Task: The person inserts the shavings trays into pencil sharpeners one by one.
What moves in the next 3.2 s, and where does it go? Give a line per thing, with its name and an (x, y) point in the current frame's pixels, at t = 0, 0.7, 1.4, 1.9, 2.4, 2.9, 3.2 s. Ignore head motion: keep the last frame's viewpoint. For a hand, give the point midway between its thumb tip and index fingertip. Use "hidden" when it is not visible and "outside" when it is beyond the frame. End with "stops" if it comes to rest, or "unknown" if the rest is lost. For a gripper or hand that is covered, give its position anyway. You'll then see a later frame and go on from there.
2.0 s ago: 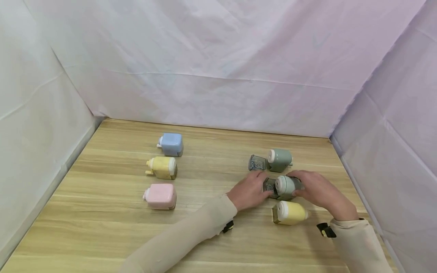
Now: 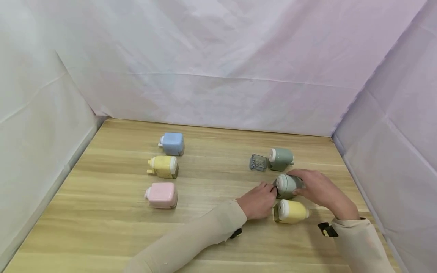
left hand: (274, 198) (264, 187) (257, 154) (259, 162) stops
right hand: (291, 185) (292, 182) (291, 162) (289, 162) (290, 158) (288, 153) (285, 156)

